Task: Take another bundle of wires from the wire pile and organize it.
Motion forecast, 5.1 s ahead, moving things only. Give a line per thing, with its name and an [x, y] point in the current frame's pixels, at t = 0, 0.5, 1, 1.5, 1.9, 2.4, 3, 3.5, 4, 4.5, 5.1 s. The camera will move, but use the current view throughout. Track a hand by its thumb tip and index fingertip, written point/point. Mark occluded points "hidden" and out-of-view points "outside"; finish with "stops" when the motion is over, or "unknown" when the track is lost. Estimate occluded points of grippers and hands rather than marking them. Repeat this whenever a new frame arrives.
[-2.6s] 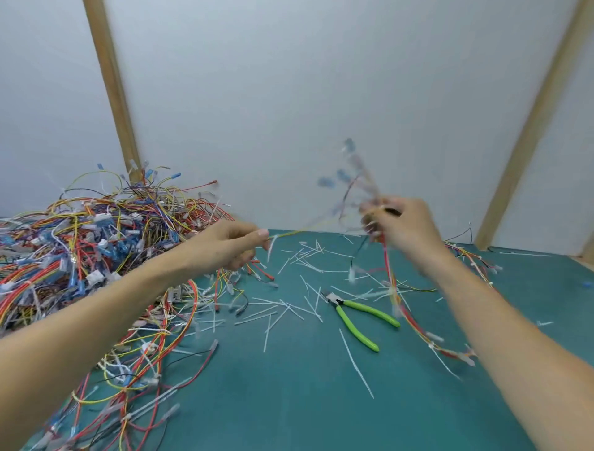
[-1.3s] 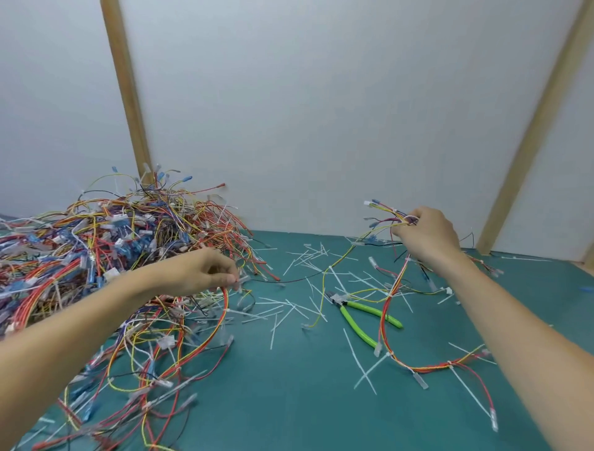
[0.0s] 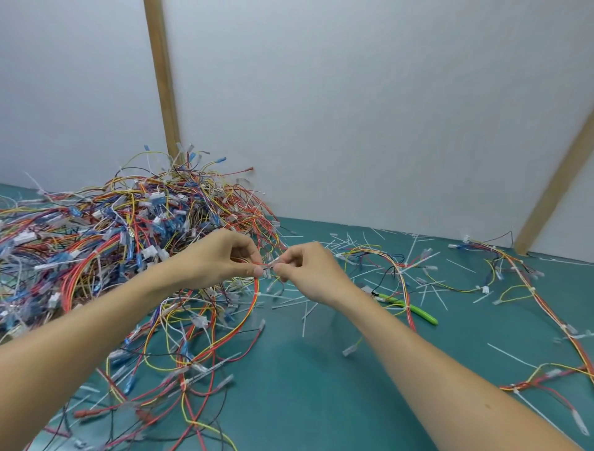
red, orange and yellow wire bundle with zip ties: [407, 307] [407, 309] [418, 331] [418, 343] [417, 344] [426, 340] [425, 339] [439, 336] [420, 334] [404, 339] [396, 329]
looped red, orange and yellow wire bundle: [215, 346] [214, 348] [194, 329] [184, 294] stops
left hand: [267, 273]/[261, 268] [266, 263]/[271, 264] [215, 264]/[221, 263] [372, 277]/[372, 284] [377, 280]/[382, 284] [342, 254]/[348, 254] [314, 257]/[314, 244] [362, 308]/[366, 305] [340, 253]/[353, 248] [384, 273]/[389, 271] [352, 259]/[356, 260]
right hand: [277, 266]/[274, 270] [298, 242]/[292, 248] [446, 183]/[442, 183] [451, 285]/[456, 261] [386, 275]/[391, 272] [414, 251]/[415, 277] [441, 267]/[435, 284] [478, 267]/[465, 283] [436, 265]/[420, 267] [393, 282]/[384, 264] [392, 284]/[408, 269]

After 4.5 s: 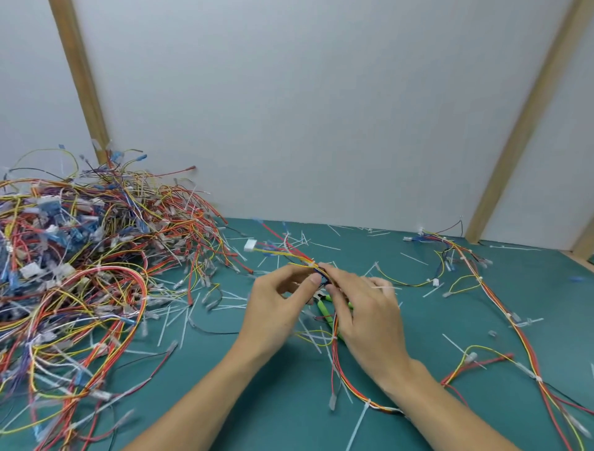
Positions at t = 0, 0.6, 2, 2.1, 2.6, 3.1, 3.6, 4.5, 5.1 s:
red, orange and yellow wire bundle with zip ties: [335, 349] [328, 337] [331, 342] [331, 342] [329, 344] [325, 344] [326, 345] [327, 345] [324, 332]
left hand: [318, 275]/[324, 272] [288, 260]/[290, 262] [292, 270]/[294, 275] [294, 271]/[296, 276] [300, 272]/[304, 275] [310, 282]/[312, 283] [313, 289]/[311, 290] [314, 297]/[315, 294] [306, 280]/[308, 276]
right hand: [330, 284]/[321, 264] [329, 285]/[347, 268] [334, 287]/[338, 275] [330, 290]/[331, 280] [326, 291]/[324, 296] [336, 288]/[328, 293] [335, 289]/[330, 286] [336, 284]/[338, 263] [332, 290]/[326, 291]

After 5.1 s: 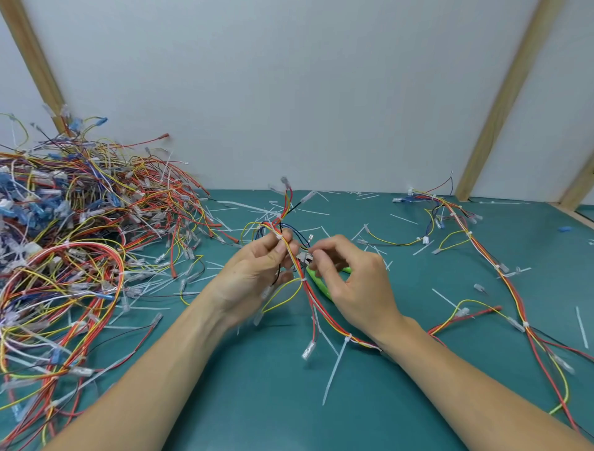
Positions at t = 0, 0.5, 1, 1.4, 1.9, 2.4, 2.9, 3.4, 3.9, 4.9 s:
red, orange and yellow wire bundle with zip ties: [311, 293] [302, 267] [305, 248] [308, 244] [304, 247] [297, 261] [290, 254] [306, 241] [297, 257] [267, 230]
left hand: [290, 242]/[292, 238] [276, 231]/[278, 230] [303, 258]/[304, 255] [305, 248]/[310, 243] [306, 247]/[304, 245] [277, 239]/[275, 236] [262, 229]/[258, 230] [286, 234]/[279, 225] [306, 256]/[298, 267] [252, 229]/[252, 252]
right hand: [318, 251]/[313, 253] [298, 278]/[303, 273] [319, 257]/[315, 261] [320, 248]/[317, 249] [311, 252]/[311, 245] [329, 264]/[318, 274] [309, 270]/[309, 263] [331, 248]/[327, 253] [320, 256]/[310, 266] [335, 249]/[332, 249]

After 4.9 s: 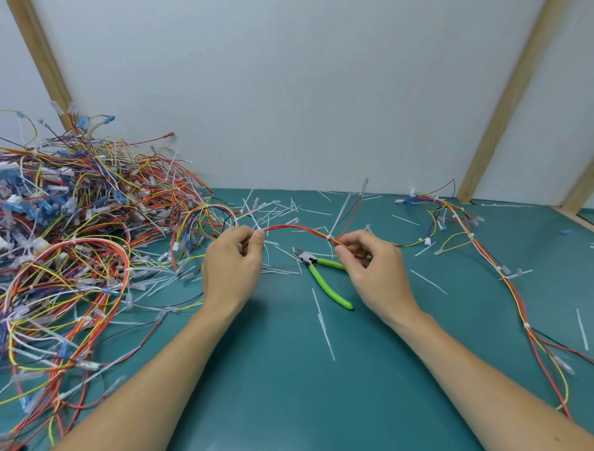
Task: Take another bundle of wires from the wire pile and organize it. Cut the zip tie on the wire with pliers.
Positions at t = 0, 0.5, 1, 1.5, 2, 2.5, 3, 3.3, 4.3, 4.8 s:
red, orange and yellow wire bundle with zip ties: [271, 229] [252, 219] [215, 198] [215, 193] [327, 288] [314, 257] [333, 260] [370, 253] [388, 251] [383, 250]
green-handled cutting pliers: [324, 275] [324, 275] [331, 273] [349, 243] [423, 210] [331, 173] [336, 240] [384, 234] [338, 244] [329, 247]
left hand: [256, 227]/[256, 250] [231, 221]/[241, 232] [184, 217]/[200, 226] [197, 206]/[211, 213] [336, 294]/[342, 292] [327, 285]/[338, 278] [233, 247]/[248, 223] [234, 243]/[241, 234] [318, 295]/[296, 287] [283, 268]/[294, 268]
right hand: [338, 248]/[335, 249] [415, 222]/[374, 239] [337, 274]/[338, 261] [348, 250]/[357, 271] [421, 199]/[394, 204] [315, 190]/[324, 215] [320, 268]/[341, 254] [392, 252]/[400, 240] [337, 264]/[326, 255] [323, 271]/[318, 255]

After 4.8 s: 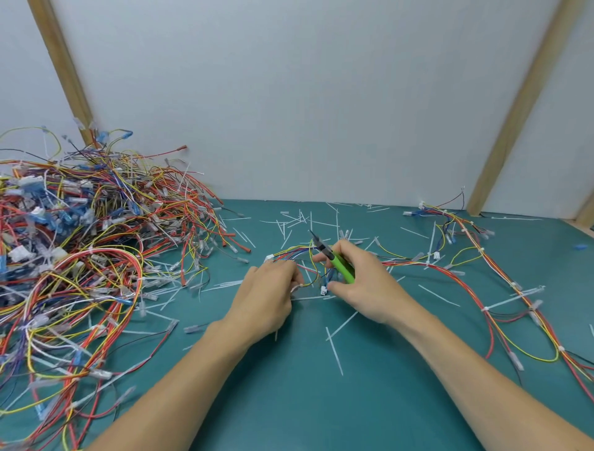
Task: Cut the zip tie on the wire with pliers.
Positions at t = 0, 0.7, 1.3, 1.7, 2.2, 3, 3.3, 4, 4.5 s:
red, orange and yellow wire bundle with zip ties: [392, 264] [395, 263] [390, 264] [383, 264] stops
green-handled cutting pliers: [338, 262] [345, 264] [348, 268] [328, 266] [318, 268] [310, 272] stops
left hand: [292, 280]/[302, 281] [305, 253]/[310, 262] [281, 247]/[283, 253] [272, 238]/[273, 241] [264, 235]/[265, 241] [269, 235]/[271, 240] [275, 237]/[277, 243] [271, 235]/[272, 241] [279, 238]/[280, 243]
right hand: [331, 284]/[326, 268] [311, 268]/[328, 264] [349, 251]/[323, 261] [330, 246]/[306, 251] [321, 248]/[292, 263] [314, 261]/[299, 270] [315, 260]/[300, 270] [311, 263]/[297, 275] [311, 262]/[298, 276]

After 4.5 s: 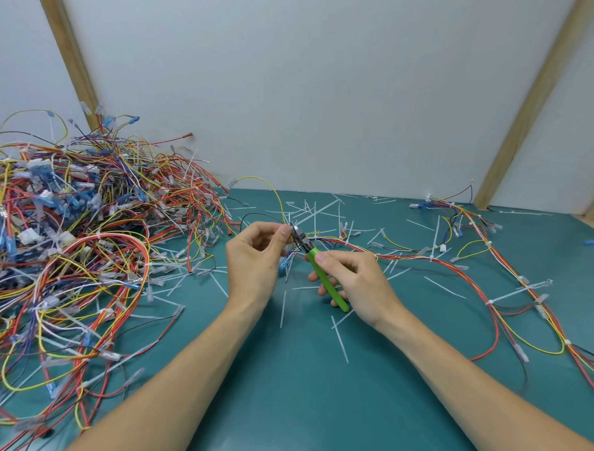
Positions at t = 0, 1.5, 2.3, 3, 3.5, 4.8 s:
red, orange and yellow wire bundle with zip ties: [390, 258] [393, 257] [380, 247] [368, 254] [410, 259] [402, 261]
green-handled cutting pliers: [318, 262] [319, 263] [422, 217] [407, 230] [368, 234] [330, 204]
left hand: [286, 226]/[287, 231] [289, 229]/[291, 233] [259, 225]/[258, 224] [286, 266]/[324, 226] [254, 252]/[265, 228] [289, 248]/[282, 240]
right hand: [319, 251]/[305, 264] [317, 253]/[323, 288] [397, 235]/[404, 223] [383, 236]/[390, 223] [350, 253]/[352, 244] [320, 226]/[333, 215]

